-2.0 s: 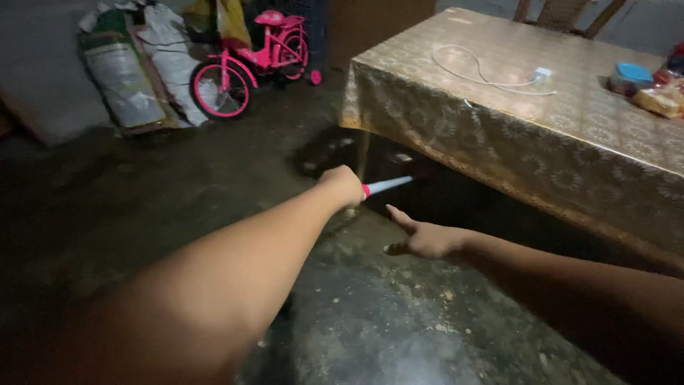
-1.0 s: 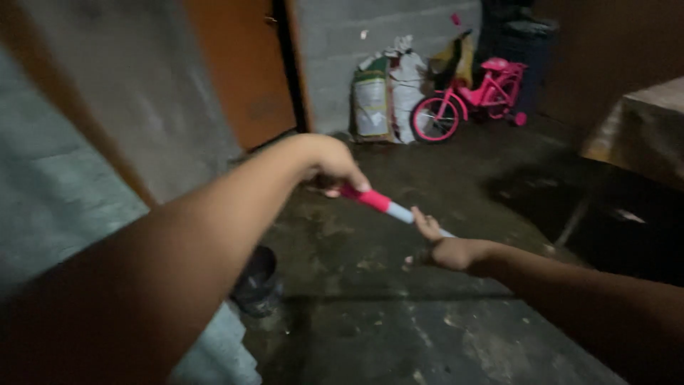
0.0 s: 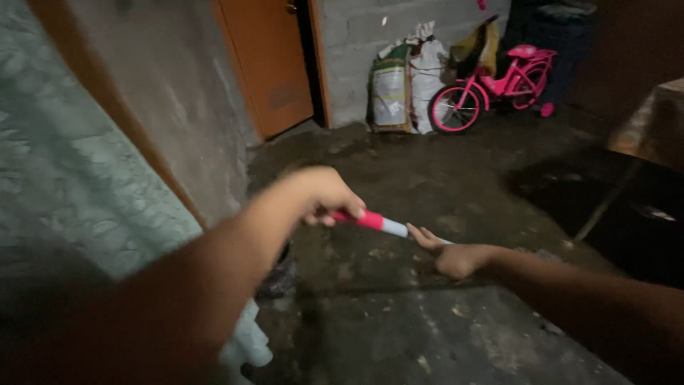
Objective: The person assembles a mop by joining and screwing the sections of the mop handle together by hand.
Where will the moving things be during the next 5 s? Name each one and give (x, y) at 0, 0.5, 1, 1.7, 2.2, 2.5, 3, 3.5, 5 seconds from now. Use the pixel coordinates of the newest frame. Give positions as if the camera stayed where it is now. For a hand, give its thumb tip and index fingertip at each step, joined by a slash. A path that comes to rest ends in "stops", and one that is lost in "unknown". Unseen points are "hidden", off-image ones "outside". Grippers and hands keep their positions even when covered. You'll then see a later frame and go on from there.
mop with grey pole and pink grip: (404, 230) (482, 250) (330, 224) (291, 216) (450, 222) (470, 205) (421, 196) (298, 195) (476, 179)
left hand: (357, 215)/(360, 212) (432, 242)/(422, 240) (246, 187)/(238, 192) (193, 170)/(186, 174) (415, 229)/(404, 226) (434, 207)/(428, 205) (370, 158)/(360, 167) (215, 139)/(197, 148) (516, 207)/(514, 214)
right hand: (430, 276)/(402, 254) (455, 283)/(455, 232) (314, 259)/(318, 210) (277, 252)/(294, 205) (410, 258)/(415, 219) (460, 262)/(473, 226) (407, 230)/(438, 190) (300, 217)/(306, 212) (524, 213)/(500, 226)

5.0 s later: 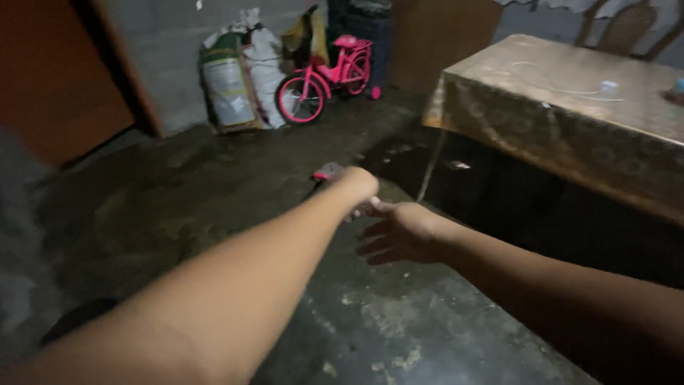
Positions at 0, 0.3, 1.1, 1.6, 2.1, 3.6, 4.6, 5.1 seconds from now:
mop with grey pole and pink grip: (329, 176) (377, 186) (544, 228) (533, 245) (394, 192) (574, 258) (339, 171) (413, 208)
left hand: (370, 193)/(371, 201) (437, 207)/(428, 219) (626, 275)/(626, 251) (609, 295)/(601, 272) (421, 219)/(423, 209) (668, 289)/(672, 275) (341, 216)/(329, 194) (398, 232)/(397, 193)
right hand: (379, 203)/(363, 220) (434, 214)/(421, 212) outside outside (499, 203)/(490, 207) outside (420, 162)/(416, 164) (554, 219)/(541, 213)

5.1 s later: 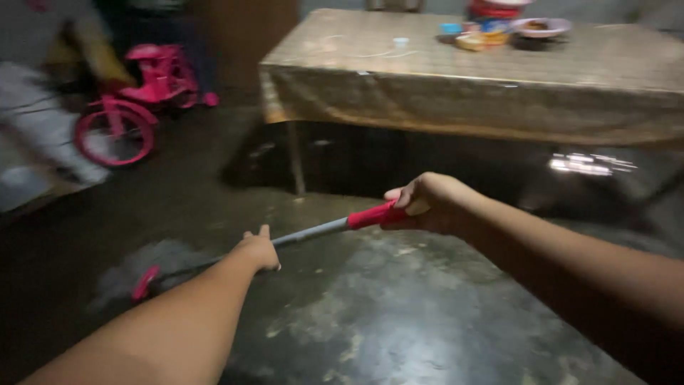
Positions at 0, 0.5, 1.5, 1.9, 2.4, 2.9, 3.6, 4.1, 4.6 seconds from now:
mop with grey pole and pink grip: (280, 241) (478, 202) (486, 186) (307, 239) (270, 242) (504, 203) (472, 210) (315, 274) (245, 298)
left hand: (279, 267)/(261, 225) (474, 220)/(460, 214) (489, 202)/(475, 194) (369, 244)/(355, 236) (320, 249)/(305, 221) (496, 225)/(494, 203) (465, 230)/(458, 210) (314, 305)/(301, 272) (253, 323)/(221, 295)
right hand: (404, 204)/(393, 200) (681, 124)/(670, 116) (652, 106)/(648, 108) (456, 187)/(454, 191) (399, 178)/(400, 192) outside outside (463, 168)/(460, 177) (397, 183)/(395, 199)

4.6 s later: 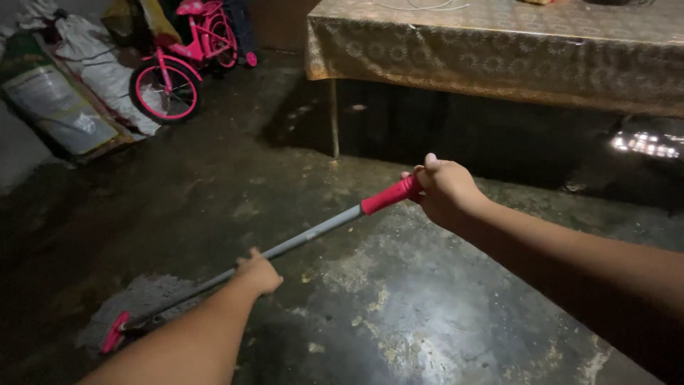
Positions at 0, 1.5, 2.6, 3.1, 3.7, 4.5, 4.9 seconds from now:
mop with grey pole and pink grip: (271, 253) (510, 198) (393, 257) (508, 178) (541, 120) (382, 142) (346, 90)
left hand: (278, 278)/(251, 251) (485, 219)/(486, 211) (381, 275)/(365, 273) (500, 197)/(477, 192) (521, 145)/(510, 138) (420, 109)/(398, 104) (359, 74)/(342, 76)
right hand: (429, 152)/(424, 168) outside (591, 125)/(572, 139) outside outside outside/(422, 44) outside/(355, 10)

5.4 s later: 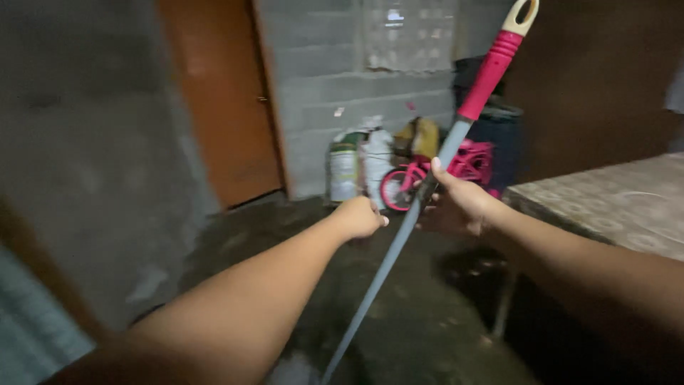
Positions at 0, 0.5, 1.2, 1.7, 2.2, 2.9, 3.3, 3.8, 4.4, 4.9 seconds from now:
mop with grey pole and pink grip: (404, 232) (385, 249) (335, 270) outside outside outside hidden hidden hidden outside
left hand: (387, 223)/(374, 223) (374, 221)/(361, 225) (308, 255)/(293, 257) (151, 351)/(162, 362) outside unknown
right hand: (435, 160)/(419, 191) (388, 157)/(375, 189) (312, 219)/(304, 244) outside outside outside outside unknown

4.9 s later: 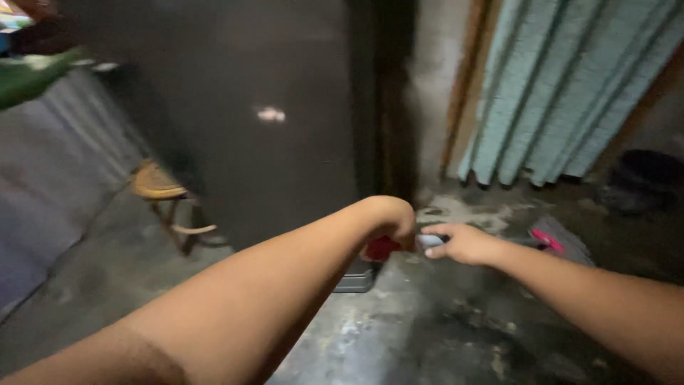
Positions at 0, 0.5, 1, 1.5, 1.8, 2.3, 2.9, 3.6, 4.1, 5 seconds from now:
mop with grey pole and pink grip: (433, 241) (520, 204) (464, 226) (394, 277) (410, 267) (482, 208) (532, 202) (499, 215) (283, 298) (383, 268)
left hand: (417, 255)/(412, 250) (493, 231)/(490, 226) (453, 231)/(453, 227) (318, 299)/(330, 287) (351, 295)/(352, 289) (453, 237)/(450, 235) (501, 241)/(496, 239) (465, 233)/(463, 230) (231, 328)/(257, 300) (322, 308)/(335, 283)
right hand: (430, 256)/(424, 233) (509, 233)/(507, 215) (456, 243)/(446, 213) (326, 293)/(321, 261) (349, 294)/(344, 261) (469, 248)/(464, 219) (516, 237)/(508, 205) (472, 245)/(482, 215) (301, 344)/(293, 276) (368, 316)/(351, 263)

